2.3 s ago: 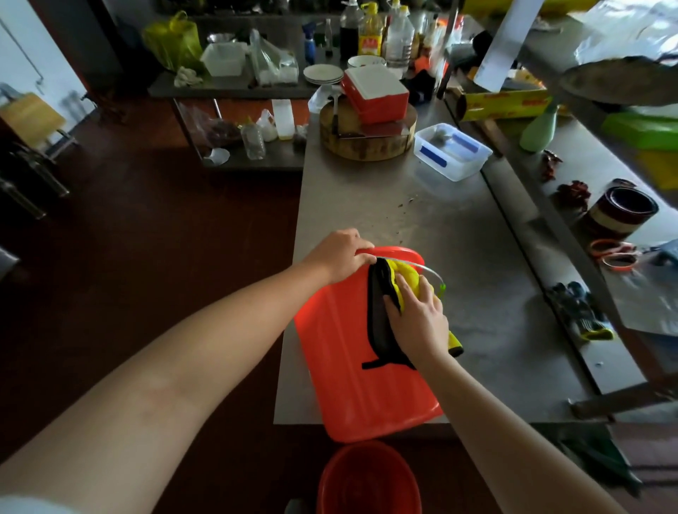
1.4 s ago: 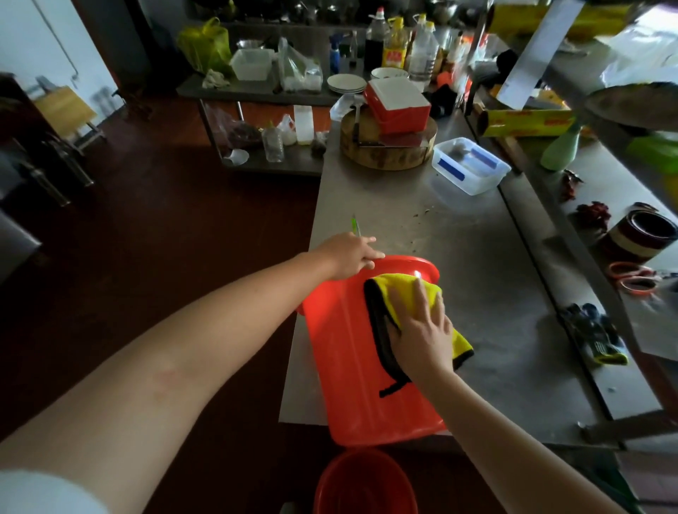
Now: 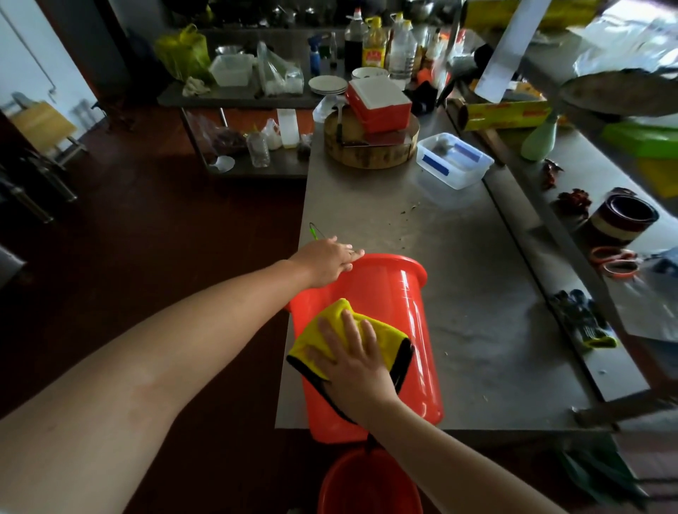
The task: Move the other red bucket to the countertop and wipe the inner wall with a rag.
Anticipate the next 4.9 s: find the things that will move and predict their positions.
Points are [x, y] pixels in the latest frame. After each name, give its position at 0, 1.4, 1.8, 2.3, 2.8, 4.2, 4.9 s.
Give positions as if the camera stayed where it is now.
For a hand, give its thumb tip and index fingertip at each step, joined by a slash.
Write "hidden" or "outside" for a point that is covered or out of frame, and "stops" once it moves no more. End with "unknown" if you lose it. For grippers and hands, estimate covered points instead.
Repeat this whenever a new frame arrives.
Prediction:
red plastic bucket with wire handle: [363, 341] [367, 342] [378, 336] [374, 341] [370, 343] [348, 344] [336, 347]
yellow rag with black trim: [347, 348] [429, 370] [365, 394] [427, 392] [367, 322] [386, 391] [363, 328]
left hand: [349, 263]/[361, 246] [369, 260]/[381, 247] [381, 258]/[395, 247] [386, 259]/[401, 248] [380, 257]/[390, 246] [326, 267]/[338, 252] [299, 272]/[311, 256]
right hand: [324, 380]/[314, 347] [408, 368]/[421, 338] [343, 431]/[328, 394] [405, 400]/[412, 369] [337, 335]/[335, 308] [358, 416]/[358, 377] [339, 330]/[344, 301]

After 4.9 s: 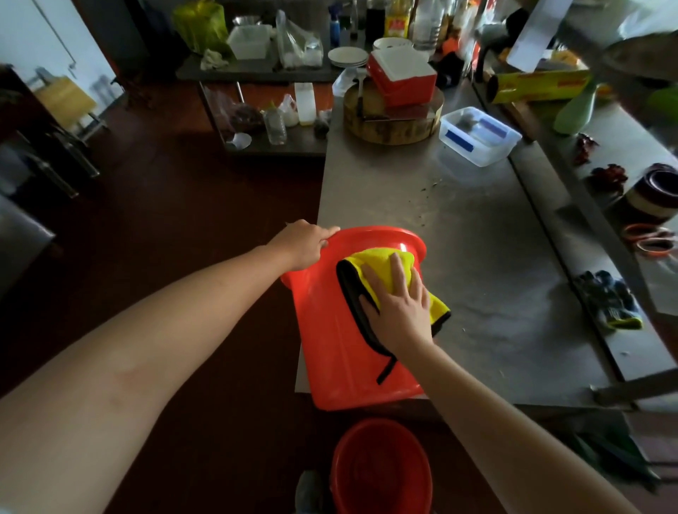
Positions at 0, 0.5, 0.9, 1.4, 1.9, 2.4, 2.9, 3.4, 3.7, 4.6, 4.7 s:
red plastic bucket with wire handle: [357, 316] [352, 316] [353, 320] [397, 329] [374, 329] [371, 330] [358, 330] stops
yellow rag with black trim: [386, 297] [380, 369] [387, 366] [415, 317] [375, 294] [430, 292] [351, 319] [399, 303] [425, 317] [422, 339] [432, 343]
left hand: [323, 241]/[334, 226] [338, 238]/[346, 228] [386, 232]/[386, 233] [366, 243]/[371, 241] [364, 241]/[364, 238] [348, 244]/[350, 239] [339, 242]/[341, 239] [345, 241]/[348, 240] [346, 241]/[350, 241] [352, 240]/[354, 233] [354, 240]/[356, 234]
right hand: [363, 298]/[367, 271] [352, 394]/[354, 354] [361, 380]/[366, 342] [385, 314]/[390, 284] [344, 297]/[346, 269] [417, 273]/[416, 273] [322, 346]/[315, 314] [380, 300]/[390, 275] [419, 300]/[423, 287] [409, 330]/[422, 306] [422, 328]/[436, 309]

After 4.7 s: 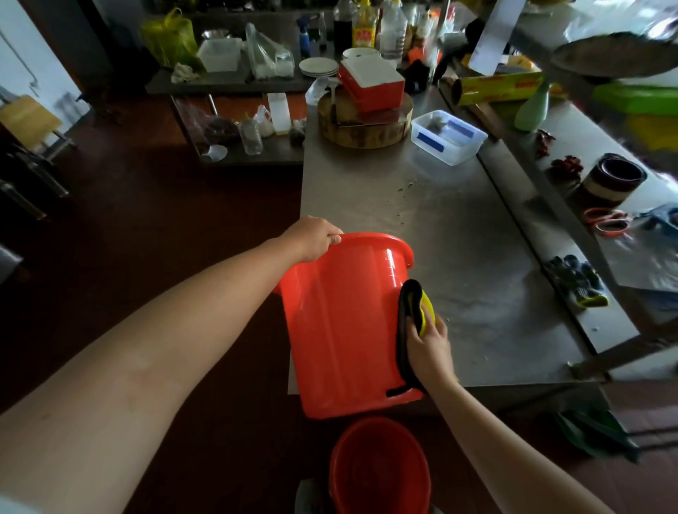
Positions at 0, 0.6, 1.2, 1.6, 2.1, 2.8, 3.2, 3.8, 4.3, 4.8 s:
red plastic bucket with wire handle: [349, 323] [352, 322] [358, 322] [359, 318] [357, 320] [350, 323] [352, 318] [350, 321] [343, 325] [334, 328]
yellow rag with black trim: [417, 331] [343, 358] [399, 351] [356, 355] [412, 357] [356, 280] [365, 332] [366, 285] [384, 359] [366, 310]
left hand: [336, 237]/[338, 232] [338, 238]/[338, 234] [339, 293]/[352, 256] [319, 317]/[350, 260] [324, 319]/[350, 252] [287, 274]/[315, 233] [294, 273]/[317, 229] [285, 279]/[308, 234] [300, 259]/[311, 225] [327, 242]/[341, 232]
right hand: [407, 317]/[419, 299] [320, 387]/[314, 355] [379, 367]/[381, 335] [329, 392]/[322, 354] [395, 365]/[403, 335] [326, 288]/[329, 261] [341, 358]/[337, 323] [342, 289]/[345, 264] [365, 375]/[364, 343] [347, 309]/[352, 281]

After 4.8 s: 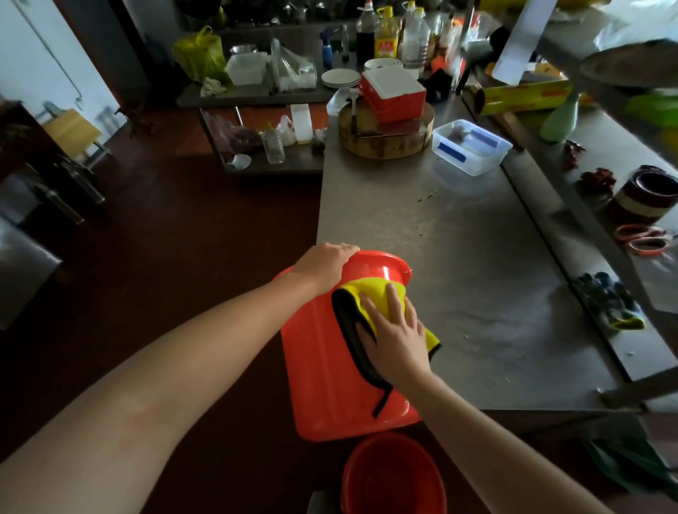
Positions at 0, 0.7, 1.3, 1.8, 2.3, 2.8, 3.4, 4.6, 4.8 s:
red plastic bucket with wire handle: [346, 343] [337, 347] [378, 350] [392, 344] [379, 340] [380, 340] [376, 340] [391, 332] [393, 332]
yellow rag with black trim: [379, 326] [380, 388] [413, 359] [402, 329] [390, 304] [432, 305] [373, 326] [467, 342] [471, 351]
left hand: [341, 257]/[356, 246] [354, 259]/[345, 259] [394, 259]/[397, 255] [368, 259]/[375, 245] [359, 253]/[355, 252] [353, 257]/[350, 255] [333, 262]/[329, 260] [361, 249]/[376, 238] [363, 247]/[377, 237]
right hand: [360, 325]/[366, 296] [361, 402]/[365, 363] [392, 362]/[399, 329] [370, 331]/[373, 301] [359, 304]/[365, 279] [418, 288]/[432, 271] [342, 341]/[342, 313] [453, 332]/[462, 313] [464, 336]/[470, 324]

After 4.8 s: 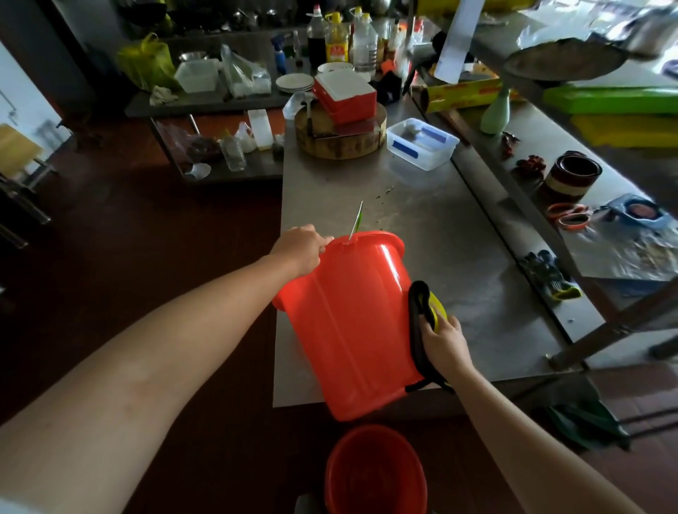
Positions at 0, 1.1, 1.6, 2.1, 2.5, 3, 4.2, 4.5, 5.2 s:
red plastic bucket with wire handle: [355, 321] [358, 322] [351, 322] [353, 318] [352, 317] [344, 321] [321, 326] stops
yellow rag with black trim: [428, 331] [397, 359] [364, 284] [393, 338] [385, 305] [387, 331] [369, 334] [380, 357] [391, 359]
left hand: [319, 242]/[332, 231] [320, 244]/[336, 232] [321, 243]/[333, 235] [323, 244]/[333, 232] [319, 247]/[327, 239] [302, 254]/[308, 247] [317, 239]/[318, 238] [318, 240]/[317, 239] [323, 239]/[321, 237]
right hand: [420, 317]/[426, 306] [371, 383]/[371, 343] [333, 285]/[335, 260] [369, 355]/[368, 323] [363, 305]/[367, 279] [367, 340]/[366, 312] [350, 342]/[349, 316] [366, 366]/[364, 339] [379, 363]/[380, 331]

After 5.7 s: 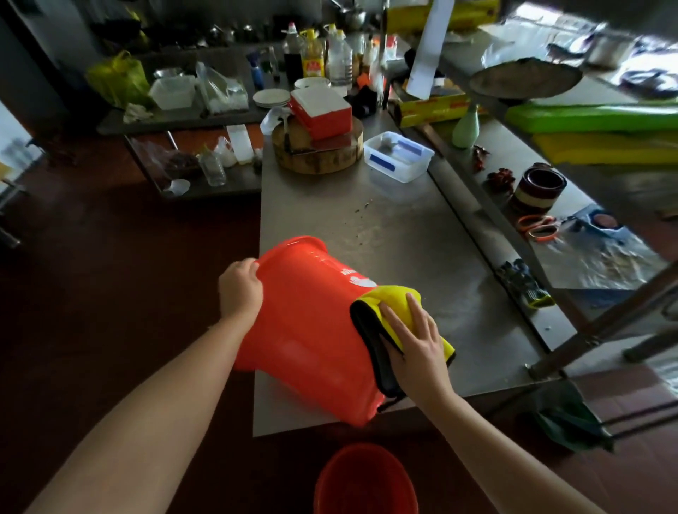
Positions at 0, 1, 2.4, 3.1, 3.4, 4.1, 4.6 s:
red plastic bucket with wire handle: [309, 331] [299, 348] [305, 346] stops
yellow rag with black trim: [396, 335] [307, 312] [313, 306] [302, 322] [347, 320] [350, 330] [337, 341]
left hand: [249, 264]/[251, 263] [222, 317]/[248, 319] [246, 316]/[240, 303] [245, 316]/[245, 301] [248, 316]/[244, 303] [252, 318]/[250, 297] [262, 332]/[255, 296]
right hand: [385, 343]/[383, 306] [289, 322]/[279, 293] [287, 308]/[288, 281] [271, 330]/[270, 297] [323, 320]/[323, 291] [327, 332]/[325, 301] [305, 344]/[311, 311]

